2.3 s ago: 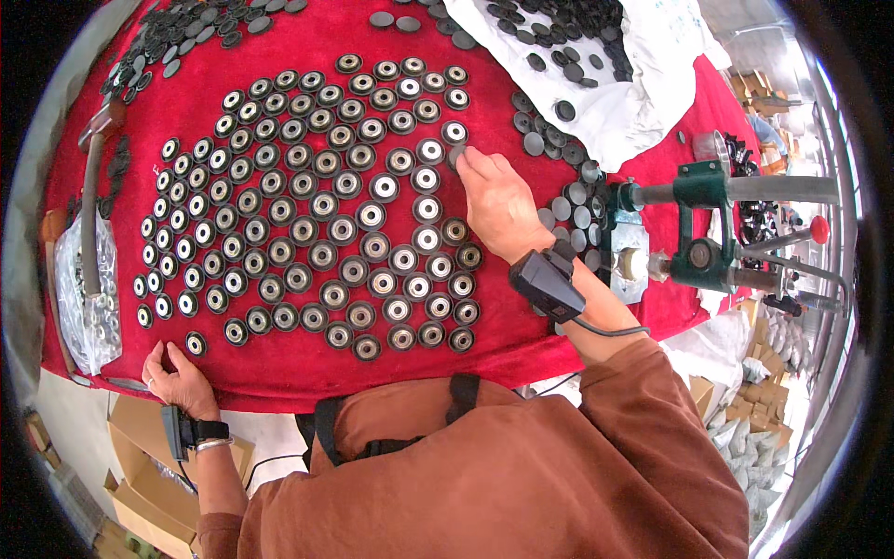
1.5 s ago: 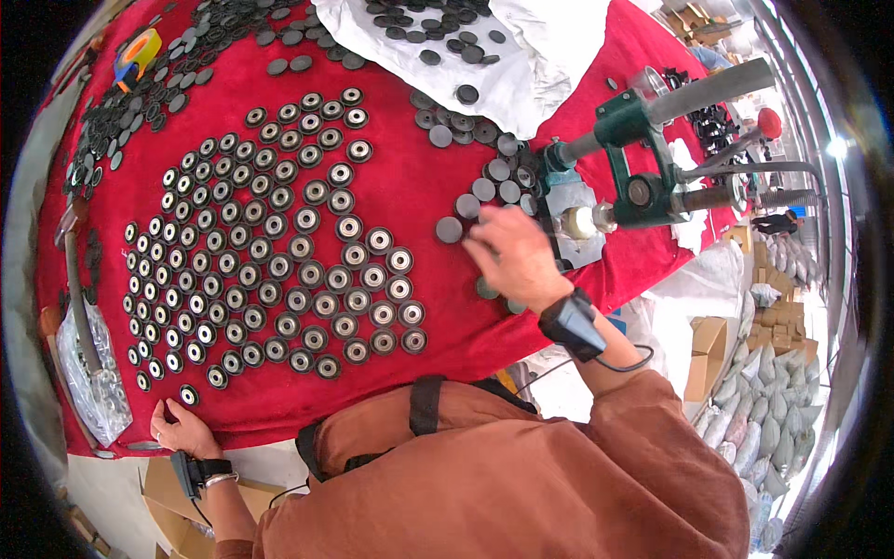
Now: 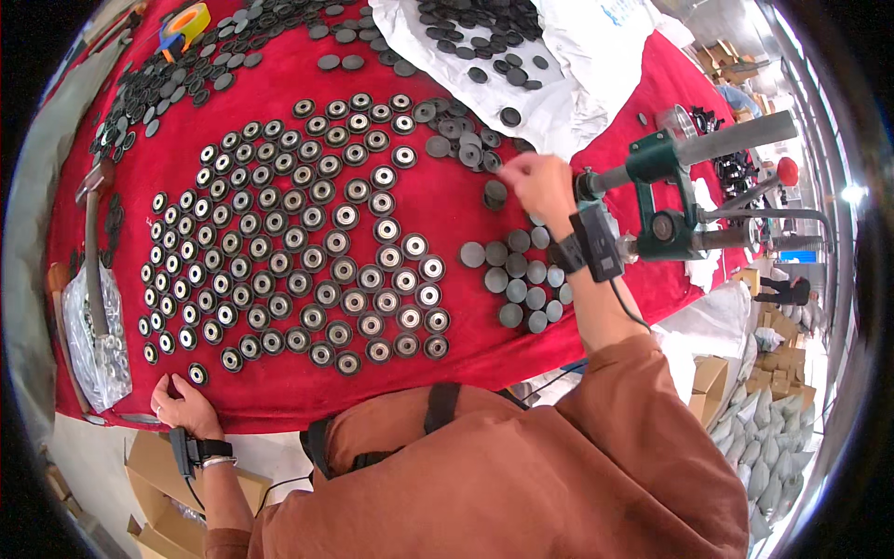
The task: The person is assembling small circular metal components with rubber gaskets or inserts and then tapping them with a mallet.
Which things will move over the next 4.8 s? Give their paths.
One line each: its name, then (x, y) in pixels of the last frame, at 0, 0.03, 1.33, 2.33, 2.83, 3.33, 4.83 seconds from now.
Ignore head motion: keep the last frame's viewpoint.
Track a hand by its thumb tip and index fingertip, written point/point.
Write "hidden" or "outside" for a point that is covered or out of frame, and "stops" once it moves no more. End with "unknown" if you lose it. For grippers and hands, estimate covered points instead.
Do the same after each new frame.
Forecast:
dark grey round cap: (494, 191) (494, 194) (402, 156) hidden hidden hidden hidden
dark grey round cap: hidden hidden hidden (434, 177) (385, 176) hidden hidden
right hand: (502, 171)/(511, 163) (496, 180)/(506, 173) (413, 178)/(407, 158) (431, 183)/(435, 170) (406, 203)/(388, 169) (422, 204)/(405, 178) (388, 241)/(385, 199)

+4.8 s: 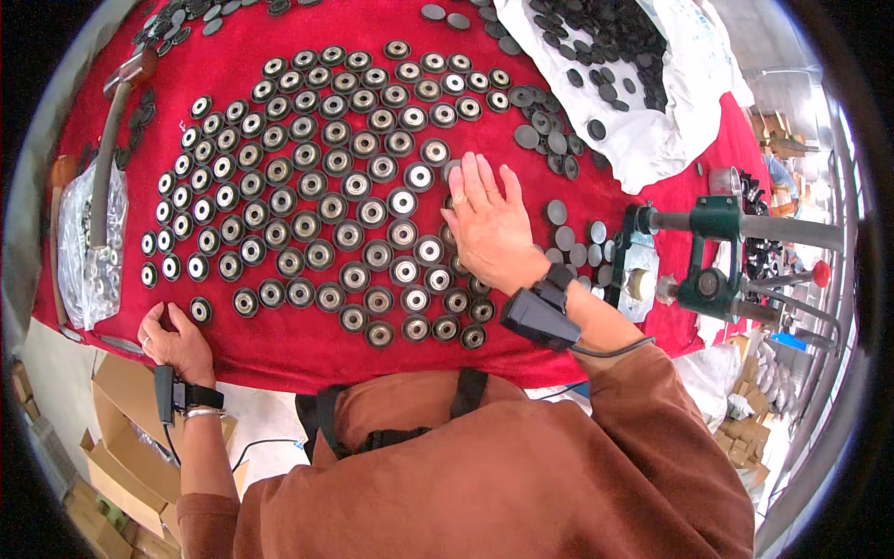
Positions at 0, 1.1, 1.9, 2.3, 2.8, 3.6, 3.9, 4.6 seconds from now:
dark grey round cap: (453, 172) (540, 201) (540, 201) (540, 201) (540, 201) (540, 201) (540, 201) hidden
dark grey round cap: hidden hidden (576, 163) (480, 225) (478, 222) hidden hidden hidden
dark grey round cap: hidden hidden hidden hidden hidden (543, 165) (533, 177) (457, 198)
right hand: (447, 214)/(456, 171) (555, 158)/(567, 162) (573, 165)/(581, 177) (481, 222)/(496, 243) (478, 224)/(510, 239) (535, 166)/(551, 164) (529, 180)/(542, 172) (472, 217)/(461, 195)

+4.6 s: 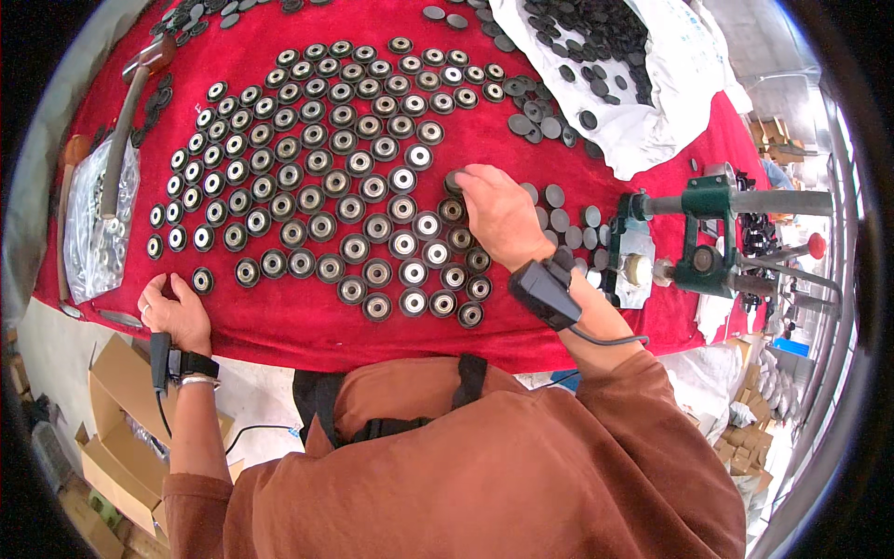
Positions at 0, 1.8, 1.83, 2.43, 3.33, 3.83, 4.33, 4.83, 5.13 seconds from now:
right hand: (470, 198)/(460, 177) (431, 146)/(431, 132) (432, 146)/(431, 133) (462, 167)/(471, 162) (433, 156)/(429, 143) (433, 189)/(419, 158) (429, 188)/(426, 172) (522, 175)/(520, 173) (543, 135)/(559, 125)

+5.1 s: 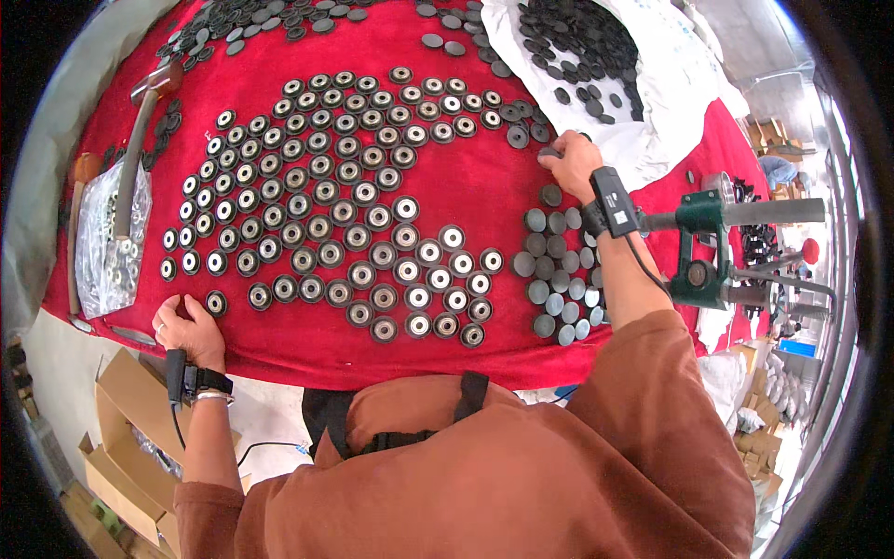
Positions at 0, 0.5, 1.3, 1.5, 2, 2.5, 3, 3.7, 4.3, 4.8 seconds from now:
mallet with amber head and grey handle: (136, 143) (136, 143) (130, 145) (138, 135) (433, 146) (531, 172) (524, 169) (495, 176) (471, 176) (473, 197)
dark grey round cap: (550, 154) (449, 129) (483, 191) stops
left hand: (185, 298)/(176, 297) (189, 299)/(176, 298) (152, 210)/(132, 198) (136, 214)/(120, 217) (305, 347)/(289, 327) (196, 342)/(211, 351) (212, 331)/(212, 339) stops
right hand: (542, 159)/(557, 149) (453, 123)/(459, 121) (502, 213)/(505, 204) (490, 221)/(494, 210) (376, 145)/(367, 143) (521, 158)/(524, 138) (508, 158)/(519, 129) (481, 176)/(496, 139) (458, 181)/(474, 142) (460, 205)/(472, 164)

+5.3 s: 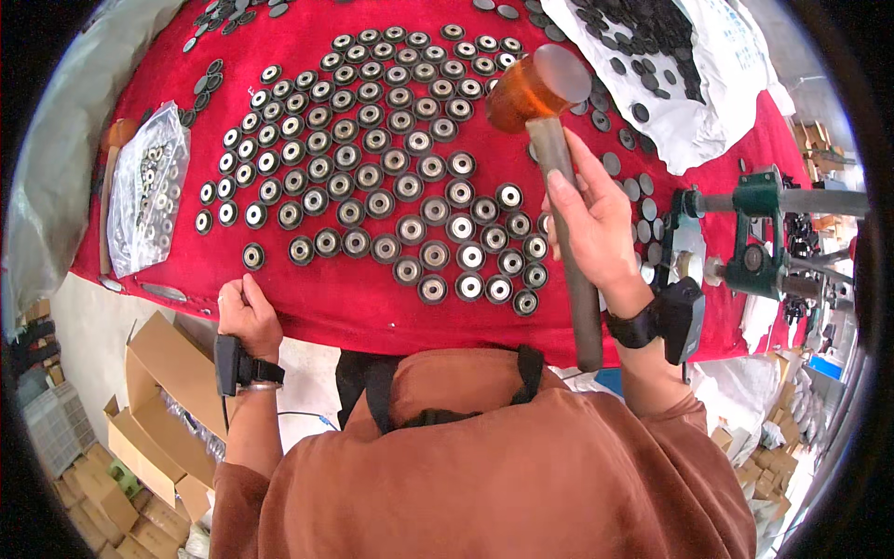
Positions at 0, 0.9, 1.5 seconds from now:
mallet with amber head and grey handle: (559, 175) (518, 199) (481, 206)
right hand: (552, 180)/(559, 139) (510, 203)/(520, 158) (468, 221)/(484, 165)

